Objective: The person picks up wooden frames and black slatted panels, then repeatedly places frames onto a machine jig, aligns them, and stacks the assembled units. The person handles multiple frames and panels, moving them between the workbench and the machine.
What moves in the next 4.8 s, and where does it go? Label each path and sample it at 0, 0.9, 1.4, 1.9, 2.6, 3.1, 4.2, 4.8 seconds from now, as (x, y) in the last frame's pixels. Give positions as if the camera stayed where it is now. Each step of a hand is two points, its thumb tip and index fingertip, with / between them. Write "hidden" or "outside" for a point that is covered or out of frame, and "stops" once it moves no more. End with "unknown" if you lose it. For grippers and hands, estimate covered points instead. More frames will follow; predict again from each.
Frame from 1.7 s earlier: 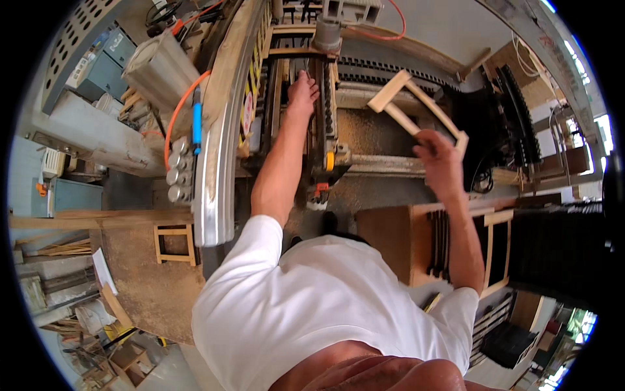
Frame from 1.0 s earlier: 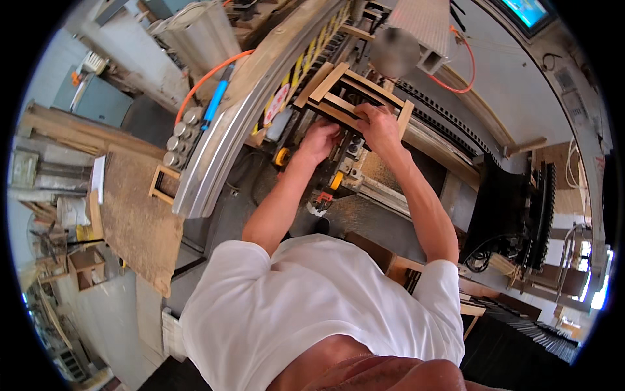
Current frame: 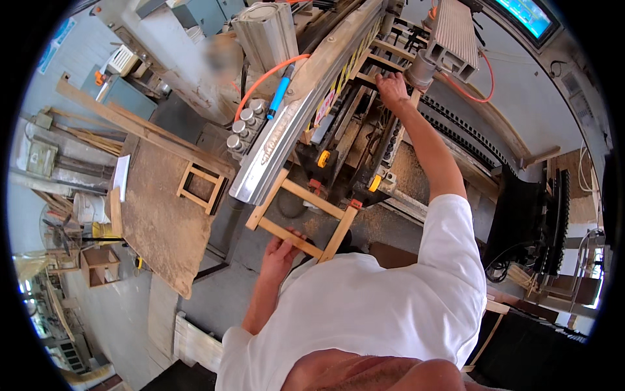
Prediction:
light wooden frame: (303, 215) (291, 214) (288, 228) (266, 239) (204, 209) (199, 186) stops
light wooden frame: (388, 76) (389, 61) (392, 53) (386, 57) (388, 66) stops
left hand: (289, 239)/(292, 229) (283, 231)/(284, 226) (286, 238)/(286, 235) (266, 248)/(265, 244) (200, 218)/(200, 216) (203, 194)/(201, 197) (228, 195)/(215, 185) (367, 164)/(367, 158)
right hand: (387, 89)/(383, 79) (385, 71)/(379, 66) (389, 67)/(387, 64) (388, 67)/(386, 63) (376, 96)/(380, 91) (345, 255)/(346, 250) (430, 304)/(442, 301) (466, 345)/(474, 341)

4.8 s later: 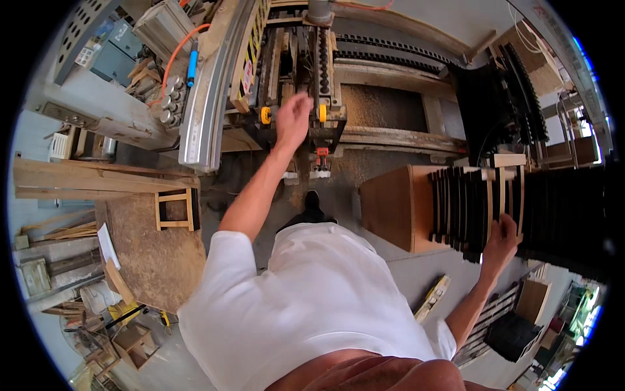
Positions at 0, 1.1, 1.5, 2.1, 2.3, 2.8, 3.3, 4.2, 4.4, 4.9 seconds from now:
light wooden frame: (288, 13) (296, 57) (292, 76) (268, 168) (257, 181) (265, 171) (267, 179) (196, 224) (176, 225) (173, 211)
light wooden frame: (509, 198) (308, 42) (296, 47) (292, 25) (291, 13) (286, 14) (291, 10) (292, 12) stops
left hand: (307, 101)/(306, 97) (302, 77)/(302, 72) (292, 89)/(292, 85) (268, 200)/(266, 189) (258, 207)/(257, 199) (264, 193)/(263, 188) (270, 196)/(269, 193) (203, 236)/(201, 234) (181, 237)/(180, 236) (182, 217)/(175, 222)
right hand: (497, 223)/(503, 215) (329, 66)/(324, 60) (312, 66)/(307, 59) (300, 36)/(294, 30) (298, 28)/(293, 23) (295, 23)/(289, 23) (295, 20)/(290, 20) (285, 20)/(283, 11) (283, 41)/(283, 36) (324, 152)/(326, 146)

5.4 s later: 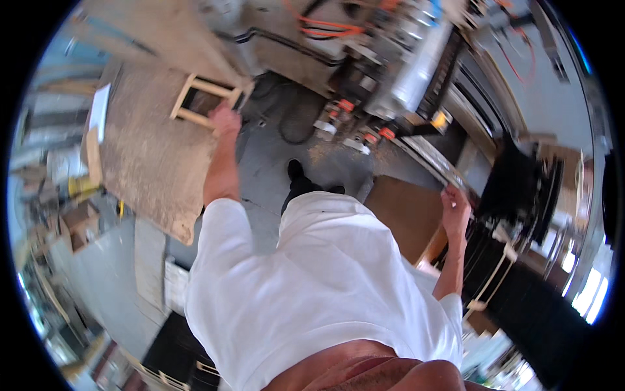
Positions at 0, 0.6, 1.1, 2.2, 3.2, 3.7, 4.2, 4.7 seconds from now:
light wooden frame: (460, 18) (460, 18) (460, 18) (451, 61) (382, 137) (348, 135) (356, 137) (324, 147)
light wooden frame: (491, 277) (490, 270) (498, 271) (462, 62) (444, 23) (447, 7) stops
left hand: (233, 112)/(226, 102) (349, 142)/(348, 134) (450, 42)/(447, 44) (432, 71)/(433, 66) (351, 160)/(351, 149) (330, 155)/(326, 149) (339, 152)/(338, 148) (315, 159)/(310, 154)
right hand: (445, 192)/(449, 187) (483, 274)/(490, 272) (496, 283)/(502, 278) (465, 85)/(465, 77) (444, 37)/(444, 28) (443, 17)/(439, 14) (436, 12)/(433, 10) (444, 17)/(441, 10)

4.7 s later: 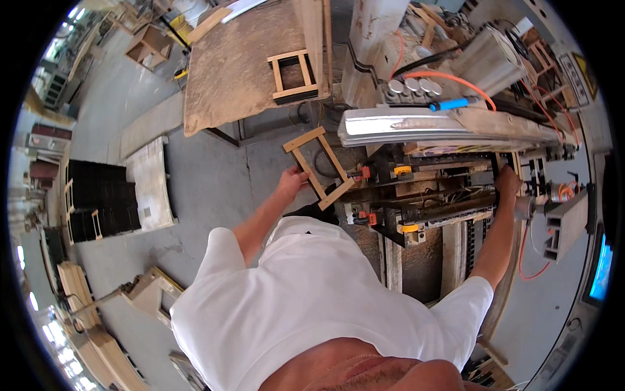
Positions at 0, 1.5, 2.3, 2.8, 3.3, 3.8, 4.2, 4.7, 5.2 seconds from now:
light wooden frame: (318, 167) (293, 71) stops
light wooden frame: (507, 171) hidden (505, 178) (505, 178) (505, 178) (477, 192) (461, 190) (395, 204) (355, 186)
light wooden frame: hidden (332, 373) outside (338, 390) (400, 375) (491, 247) (477, 196) (488, 183) (493, 186)
left hand: (307, 172)/(309, 168) (305, 98)/(307, 85) (335, 181)/(340, 174) (449, 208)/(453, 206) (498, 174)/(491, 179) (459, 195)/(459, 197) (449, 194)/(454, 193) (360, 201)/(370, 195) (325, 186)/(333, 183)
right hand: (501, 180)/(504, 173) (362, 237)/(367, 236) (330, 380)/(338, 388) (318, 390)/outside (358, 376)/(369, 380) (456, 268)/(464, 263) (453, 214)/(461, 211) (471, 193)/(477, 189) (479, 191)/(484, 185)

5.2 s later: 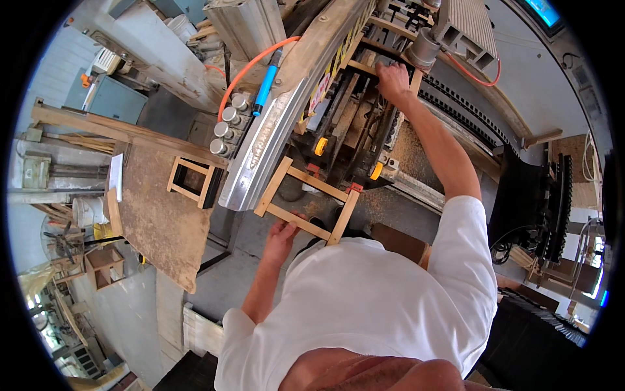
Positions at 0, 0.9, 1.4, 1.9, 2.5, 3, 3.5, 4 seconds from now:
light wooden frame: (307, 202) (315, 199) (308, 205) (285, 217) (207, 217) (192, 180) stops
light wooden frame: (387, 65) (384, 37) (382, 35) (383, 39) (375, 42) hidden hidden hidden
left hand: (294, 223)/(297, 214) (300, 215)/(305, 210) (299, 215)/(302, 211) (287, 220)/(286, 215) (209, 226)/(208, 220) (189, 188)/(188, 189) (214, 188)/(207, 183) (239, 195)/(230, 187)
right hand: (386, 80)/(382, 71) (381, 48)/(379, 47) (386, 46)/(382, 42) (389, 48)/(386, 44) (376, 41)/(382, 36) (364, 174)/(365, 168) (374, 212)/(378, 206) (455, 282)/(465, 278)

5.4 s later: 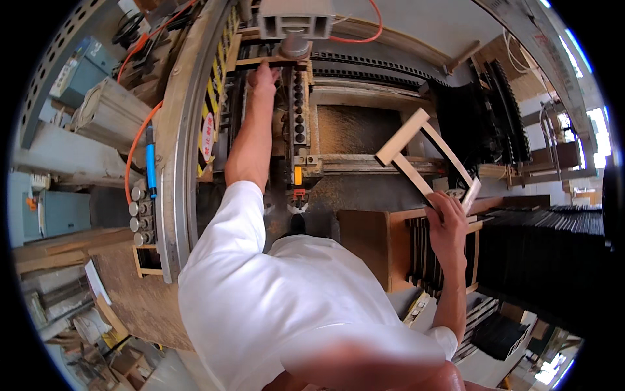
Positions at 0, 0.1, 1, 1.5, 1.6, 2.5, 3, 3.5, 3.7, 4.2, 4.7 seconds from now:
light wooden frame: (269, 53) (272, 61) (274, 148) (260, 218) (255, 231) (262, 223) (250, 240) (220, 268) (190, 275) (156, 252) (153, 255)
light wooden frame: (428, 166) (403, 143) (272, 86) (263, 65) (266, 54) (265, 40) (260, 47) (261, 43) (259, 52) hidden hidden
left hand: (265, 59)/(266, 63) (272, 72)/(273, 75) (272, 164)/(272, 154) (261, 248)/(259, 236) (255, 257)/(252, 246) (257, 239)/(257, 232) (256, 255)/(252, 250) (227, 278)/(224, 273) (194, 289)/(192, 286) (155, 266)/(156, 267) (177, 250)/(164, 246)
right hand: (433, 210)/(433, 197) (413, 187)/(411, 174) (284, 104)/(279, 97) (279, 79)/(272, 73) (276, 70)/(271, 64) (274, 50)/(269, 49) (265, 55)/(261, 54) (274, 49)/(270, 45) (255, 55)/(253, 47) (287, 166)/(285, 157) (317, 198)/(317, 191)

